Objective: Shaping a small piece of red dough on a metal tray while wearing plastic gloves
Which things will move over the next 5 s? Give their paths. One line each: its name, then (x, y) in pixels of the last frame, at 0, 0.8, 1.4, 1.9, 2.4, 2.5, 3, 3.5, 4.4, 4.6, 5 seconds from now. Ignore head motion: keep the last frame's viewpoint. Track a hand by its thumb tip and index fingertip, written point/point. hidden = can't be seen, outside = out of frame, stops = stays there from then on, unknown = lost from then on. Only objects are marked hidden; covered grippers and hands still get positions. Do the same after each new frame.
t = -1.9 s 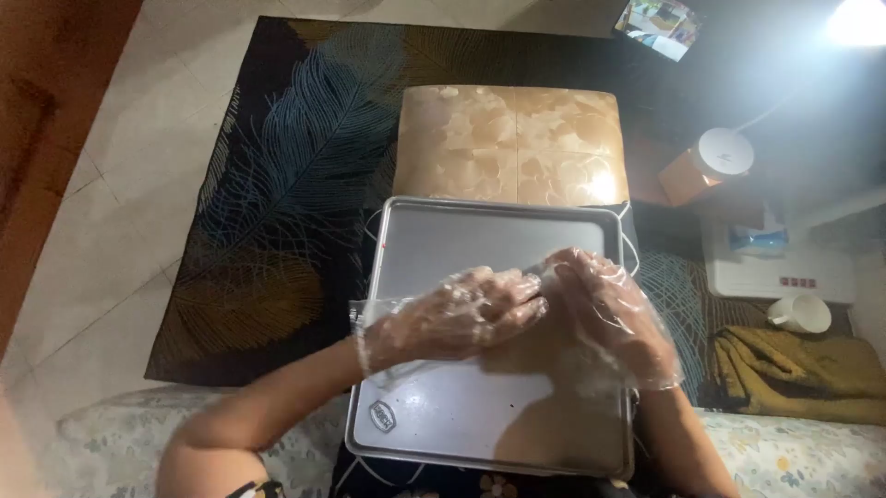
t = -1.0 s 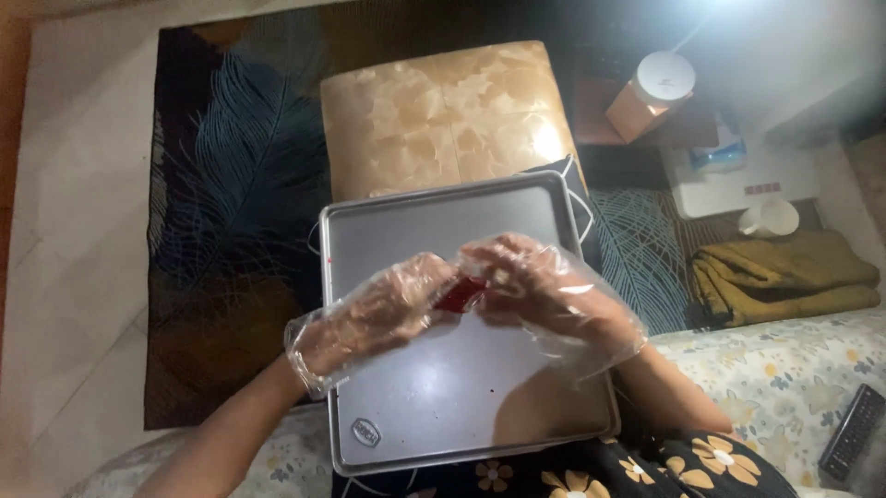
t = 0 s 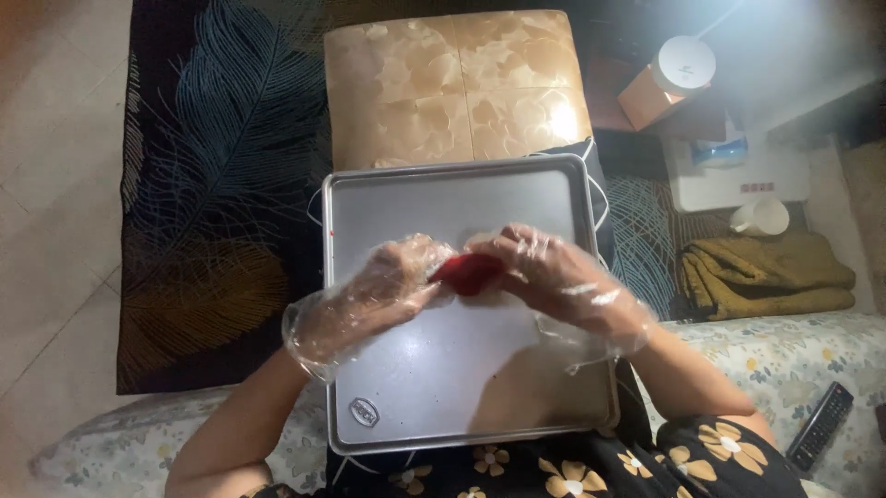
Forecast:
red dough: (468, 274) (472, 292) (467, 285) (467, 286) (476, 276) (475, 284) (470, 286) (436, 298) (458, 281) (453, 284) (478, 277)
left hand: (459, 286)/(455, 276) (459, 276)/(454, 272) (447, 290)/(454, 276) (438, 285)/(450, 285) (462, 299)/(444, 296) (464, 297)/(439, 292) (446, 285)/(426, 293) (411, 276)/(399, 287) (416, 269)/(406, 281) (419, 268)/(408, 283) (455, 297)/(453, 282)
right hand: (484, 291)/(468, 259) (529, 252)/(482, 238) (485, 273)/(466, 259) (477, 277)/(453, 262) (480, 294)/(472, 262) (486, 292)/(476, 275) (537, 314)/(477, 264) (430, 318)/(429, 291) (458, 293)/(459, 275) (457, 292)/(459, 279) (489, 317)/(470, 263)

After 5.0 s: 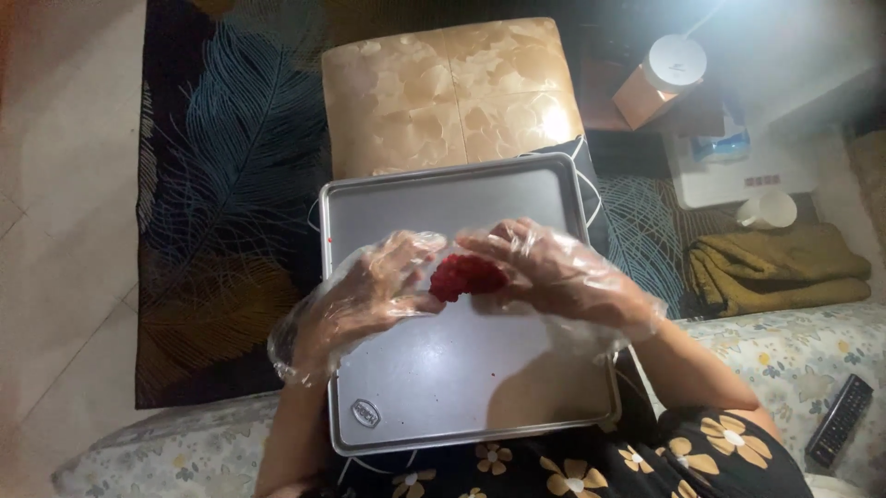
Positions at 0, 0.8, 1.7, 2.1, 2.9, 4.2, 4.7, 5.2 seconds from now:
red dough: (467, 277) (463, 282) (464, 284) (455, 291) (455, 287) (443, 290) stops
left hand: (446, 298)/(443, 283) (459, 287)/(438, 278) (424, 283)/(417, 271) (464, 303)/(438, 280) (466, 295)/(440, 299) (442, 292)/(427, 261) (400, 270)/(406, 224) (400, 266)/(402, 226)
right hand: (478, 315)/(459, 264) (486, 305)/(460, 267) (479, 307)/(450, 274) (459, 297)/(471, 286) (461, 292)/(468, 284) (444, 324)/(426, 273) (423, 351)/(428, 306) (446, 313)/(455, 289)

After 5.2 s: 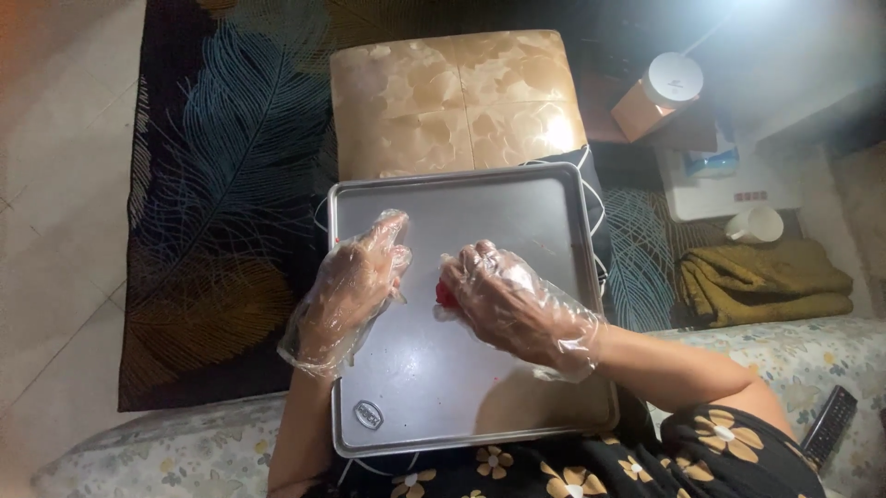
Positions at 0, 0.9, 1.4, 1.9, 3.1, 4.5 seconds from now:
red dough: (447, 293) (473, 284) (460, 284) (439, 284) (459, 294) (442, 286)
left hand: (404, 262)/(407, 223) (456, 281)/(458, 277) (463, 297)/(448, 281) (450, 307)/(438, 303) (445, 350)/(422, 312) (448, 306)/(426, 281)
right hand: (450, 310)/(459, 287) (515, 305)/(455, 266) (474, 282)/(475, 283) (450, 287)/(457, 276) (472, 318)/(450, 283) (457, 316)/(428, 265)

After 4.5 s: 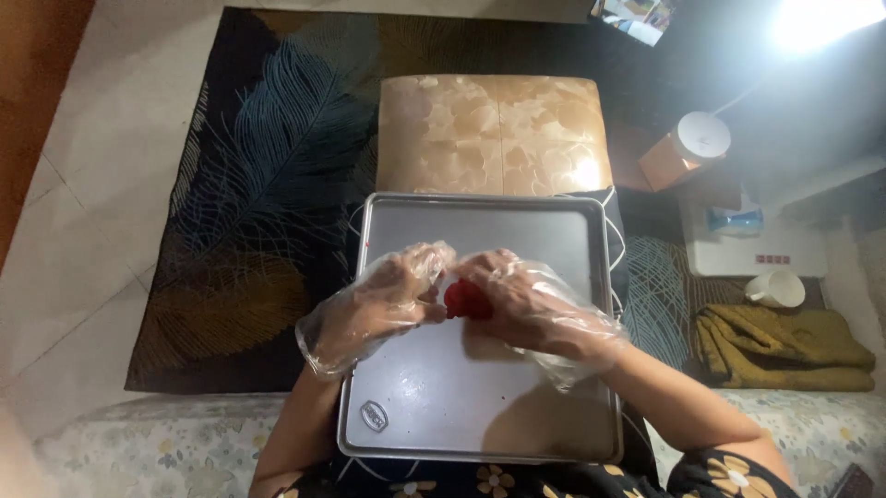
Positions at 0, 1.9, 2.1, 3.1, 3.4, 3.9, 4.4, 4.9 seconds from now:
red dough: (467, 299) (469, 328) (471, 324) (484, 303) (488, 296) (479, 302) (471, 307) (463, 312)
left hand: (468, 319)/(450, 294) (464, 321)/(439, 285) (427, 298)/(436, 273) (459, 328)/(446, 276) (463, 319)/(447, 278) (456, 310)/(444, 275) (448, 309)/(442, 272) (466, 321)/(453, 287)
right hand: (477, 330)/(456, 277) (456, 342)/(444, 317) (484, 285)/(474, 294) (451, 334)/(450, 322) (460, 311)/(462, 303) (469, 318)/(474, 315) (487, 326)/(460, 291) (475, 327)/(464, 315)

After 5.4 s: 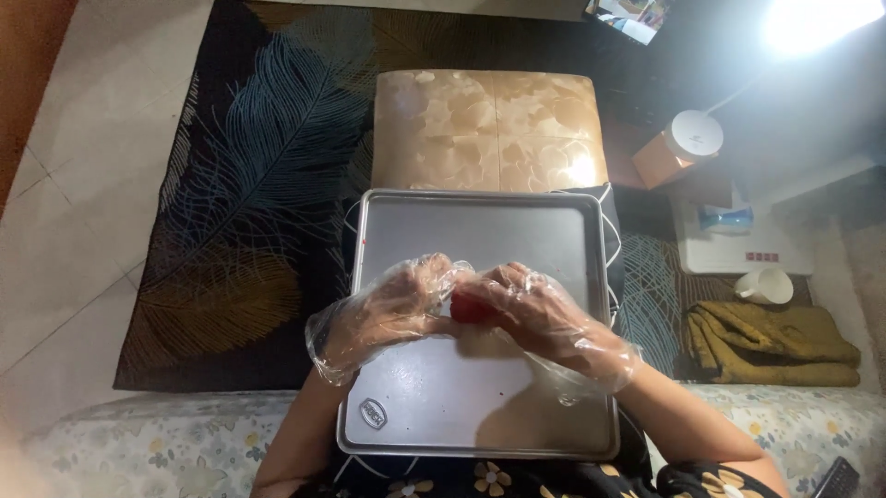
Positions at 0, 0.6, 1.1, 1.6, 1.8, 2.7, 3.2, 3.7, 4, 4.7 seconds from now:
left hand: (475, 330)/(463, 298) (477, 319)/(458, 294) (492, 315)/(470, 305) (471, 305)/(441, 307) (468, 296)/(448, 297) (475, 316)/(451, 303) (473, 306)/(451, 299) (486, 301)/(453, 303) (483, 298)/(460, 309) (470, 316)/(456, 298)
right hand: (483, 318)/(474, 294) (487, 305)/(477, 298) (487, 290)/(475, 270) (454, 329)/(463, 281) (452, 316)/(463, 294) (482, 302)/(483, 297) (491, 312)/(477, 296) (471, 309)/(466, 294) (477, 304)/(478, 295) (462, 312)/(467, 280)

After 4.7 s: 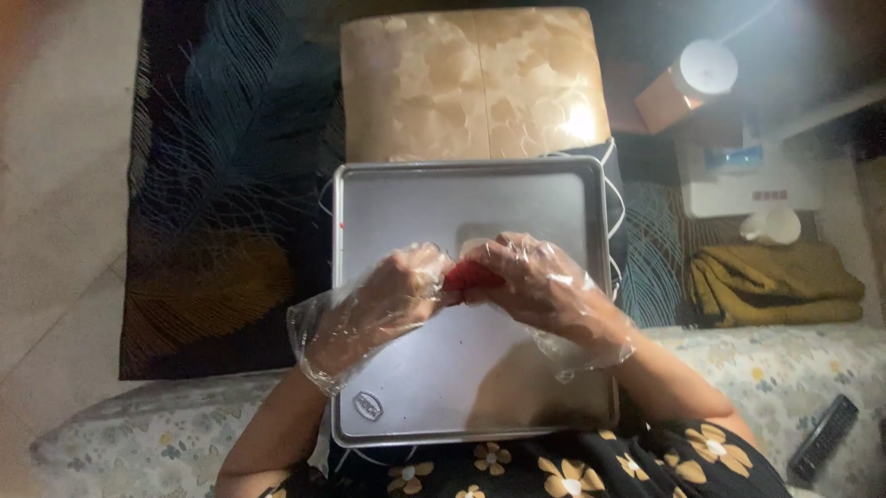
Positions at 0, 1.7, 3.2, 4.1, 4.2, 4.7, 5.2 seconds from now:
red dough: (472, 277) (472, 287) (472, 287) (472, 287) (472, 287) (463, 357) (492, 391)
square metal tray: (473, 296) (473, 296) (484, 362) (486, 382) stops
left hand: (465, 301)/(448, 283) (285, 283)/(288, 272) (326, 364)/(335, 343) (317, 408)/(307, 372) (296, 416)/(282, 390) (346, 399)/(323, 364) (365, 392)/(343, 355)
right hand: (454, 304)/(458, 269) (673, 270)/(639, 238) (638, 342)/(631, 322) (667, 398)/(652, 354) (701, 411)/(707, 400) (483, 459)/(432, 414) (514, 384)/(472, 342)

